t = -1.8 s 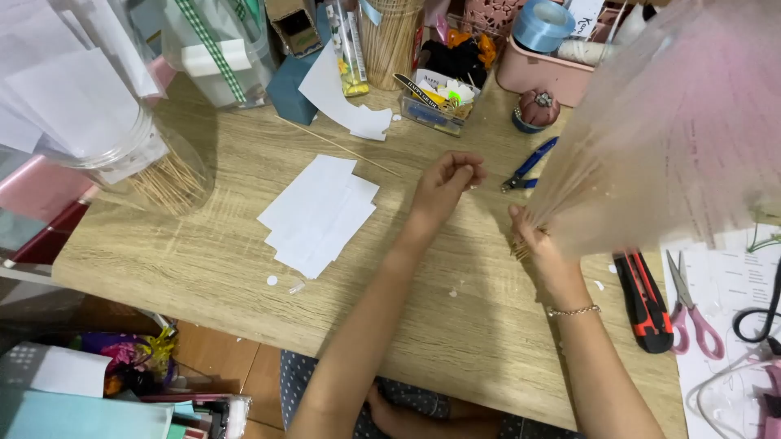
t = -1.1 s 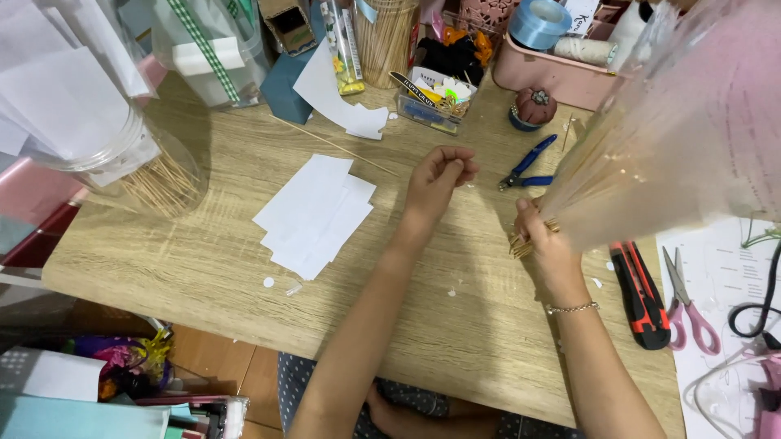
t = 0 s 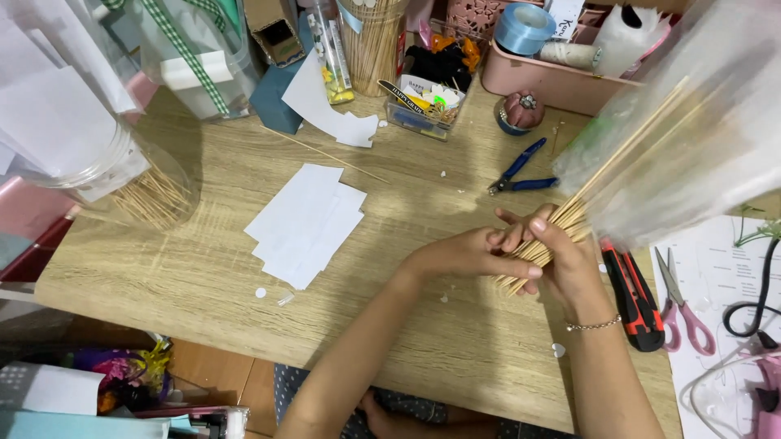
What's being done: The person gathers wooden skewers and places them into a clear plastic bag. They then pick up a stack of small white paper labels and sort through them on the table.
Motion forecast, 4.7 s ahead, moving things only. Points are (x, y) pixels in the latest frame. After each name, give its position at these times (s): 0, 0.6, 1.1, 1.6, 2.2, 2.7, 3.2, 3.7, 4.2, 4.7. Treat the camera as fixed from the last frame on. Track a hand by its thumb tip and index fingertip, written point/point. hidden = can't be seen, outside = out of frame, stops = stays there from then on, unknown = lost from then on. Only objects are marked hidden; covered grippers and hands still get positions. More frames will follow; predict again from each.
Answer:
bundle of wooden skewers with clear plastic sleeves: (647, 152) (641, 161) (570, 106) (612, 183) (603, 207) (601, 215) (612, 180) (548, 113) (587, 144) (594, 152)
left hand: (541, 278)/(533, 274) (528, 266)/(518, 261) (524, 208)/(497, 222) (496, 243)/(482, 248) (488, 256)/(479, 244) (476, 247)/(464, 243) (480, 229)/(471, 223) (525, 236)/(495, 244) (541, 280)/(508, 281) (542, 287)/(511, 285)
right hand: (535, 218)/(527, 236) (499, 237)/(479, 217) (574, 201)/(542, 193) (670, 191)/(636, 157) (696, 200)/(658, 155) (731, 205)/(687, 151) (756, 214)/(699, 152) (638, 195)/(558, 167) (609, 227)/(513, 182) (607, 215)/(538, 171)

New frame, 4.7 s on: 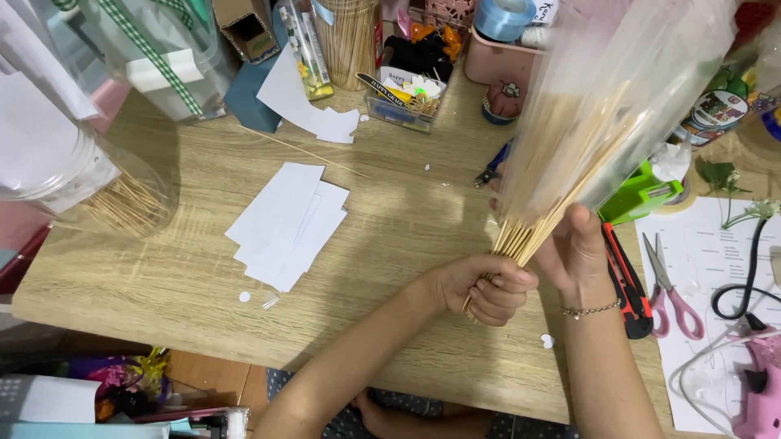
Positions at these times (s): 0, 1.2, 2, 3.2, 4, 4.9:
bundle of wooden skewers with clear plastic sleeves: (574, 140) (613, 142) (595, 158) (597, 169) (587, 171) (555, 112)
left hand: (526, 278)/(496, 278) (538, 248)/(514, 244) (472, 221)/(460, 223) (458, 228)/(452, 224) (462, 217)/(452, 204) (486, 210)/(461, 228)
right hand: (588, 204)/(520, 161) (556, 186)/(586, 161) (649, 196)/(625, 213) (640, 199)/(615, 196) (598, 176)/(600, 168) (604, 193)/(597, 150)

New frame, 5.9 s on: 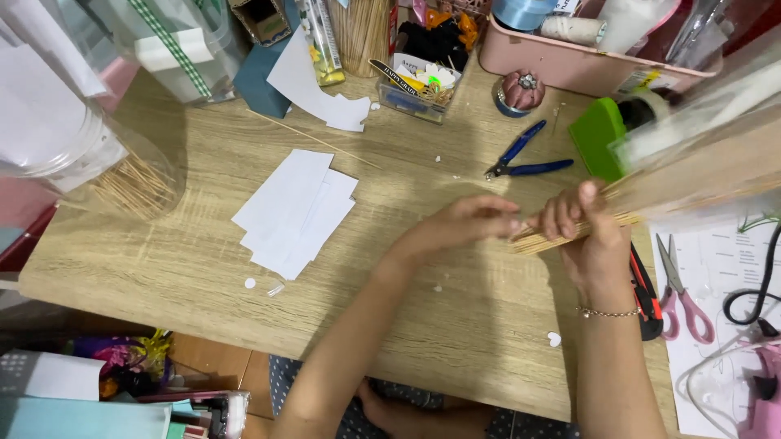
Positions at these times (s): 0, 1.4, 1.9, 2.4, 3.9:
bundle of wooden skewers with clear plastic sleeves: (689, 171) (618, 122) (593, 121) (551, 114) (516, 95)
left hand: (516, 228)/(519, 210) (488, 233)/(507, 218) (526, 267)/(536, 251) (537, 249)/(544, 257) (507, 201)/(505, 200)
right hand: (594, 187)/(578, 218) (506, 198)/(501, 218) (501, 222)/(472, 214) (516, 224)/(508, 207) (507, 195)/(511, 191)

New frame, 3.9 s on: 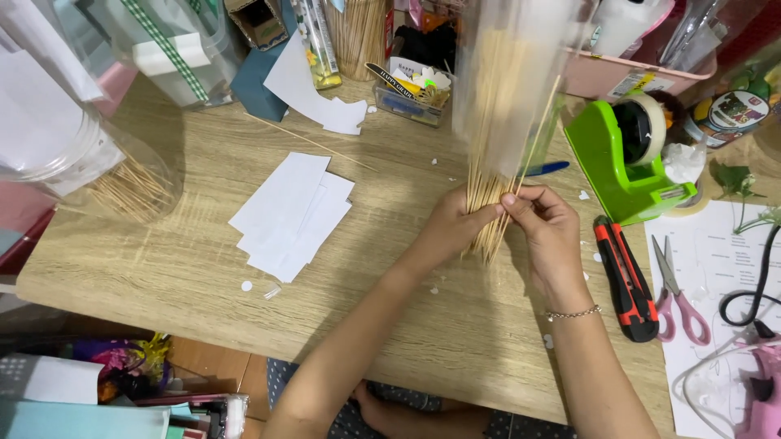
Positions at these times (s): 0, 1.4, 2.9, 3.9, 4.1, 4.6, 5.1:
bundle of wooden skewers with clear plastic sleeves: (512, 98) (530, 102) (510, 194) (441, 121) (492, 83) (505, 83) (419, 100)
left hand: (504, 202)/(502, 202) (509, 213)/(515, 212) (468, 252)/(466, 234) (482, 163)/(454, 149) (477, 176)/(446, 134) (521, 225)/(516, 179) (474, 171)/(465, 209)
right hand: (504, 197)/(509, 193) (525, 194)/(514, 204) (592, 202)/(586, 220) (510, 226)/(523, 220) (525, 204)/(532, 214) (479, 209)/(481, 229) (451, 268)/(435, 262)

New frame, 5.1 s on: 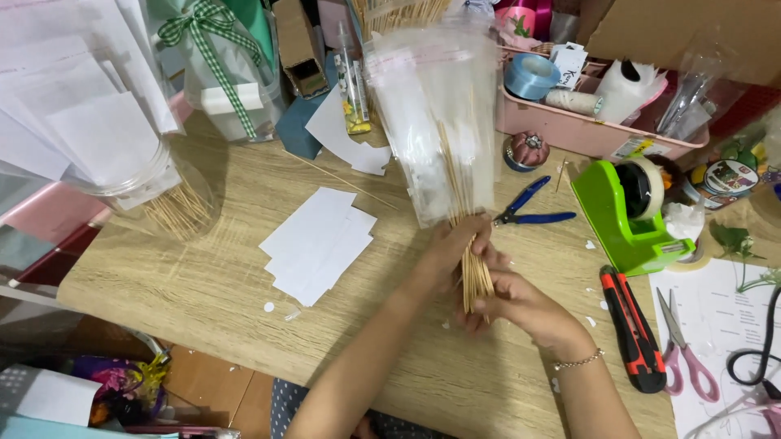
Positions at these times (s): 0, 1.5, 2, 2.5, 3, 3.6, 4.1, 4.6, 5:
bundle of wooden skewers with clear plastic sleeves: (445, 152) (598, 144) (709, 166) (497, 155) (379, 135) (393, 137) (491, 163) (669, 140) (676, 148)
left hand: (491, 217)/(482, 251) (527, 249)/(500, 206) (429, 183)/(437, 169) (542, 269)/(536, 258) (440, 189)/(436, 212) (453, 196)/(452, 222) (536, 257)/(525, 221) (429, 179)/(455, 180) (455, 193)/(463, 185)
right hand: (466, 304)/(450, 299) (535, 251)/(534, 240) (599, 241)/(604, 239) (484, 285)/(489, 289) (578, 240)/(558, 220) (576, 242)/(557, 220) (492, 278)/(495, 287) (582, 243)/(588, 238) (580, 243)/(588, 242)

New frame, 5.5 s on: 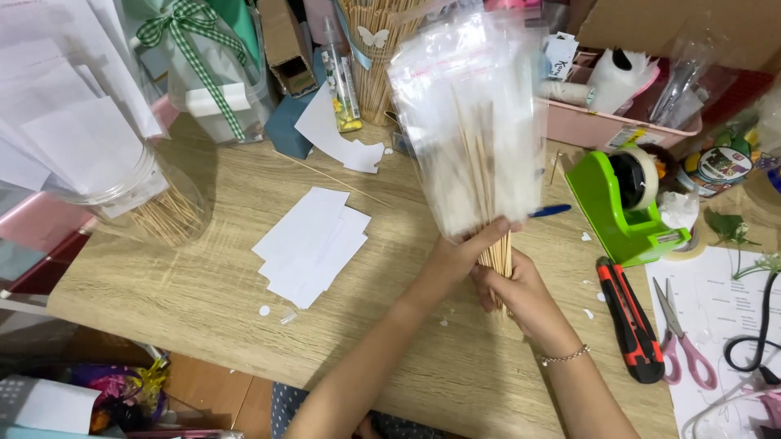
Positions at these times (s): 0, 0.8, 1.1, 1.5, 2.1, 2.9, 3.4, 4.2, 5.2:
bundle of wooden skewers with clear plastic sleeves: (478, 152) (326, 127) (411, 134) (501, 143) (613, 148) (639, 185) (601, 177) (570, 152) (487, 124)
left hand: (510, 237)/(505, 212) (392, 166)/(412, 162) (481, 173)/(460, 173) (518, 240)/(497, 211) (537, 269)/(537, 225) (544, 276)/(519, 240) (538, 275)/(521, 248) (538, 265)/(508, 251) (501, 224)/(498, 219)
right hand: (472, 274)/(476, 268) (580, 229)/(573, 216) (489, 268)/(489, 226) (488, 253)/(496, 265) (503, 237)/(504, 239) (490, 245)/(485, 240) (495, 266)/(493, 263) (481, 265)/(478, 261) (475, 276)/(475, 253)

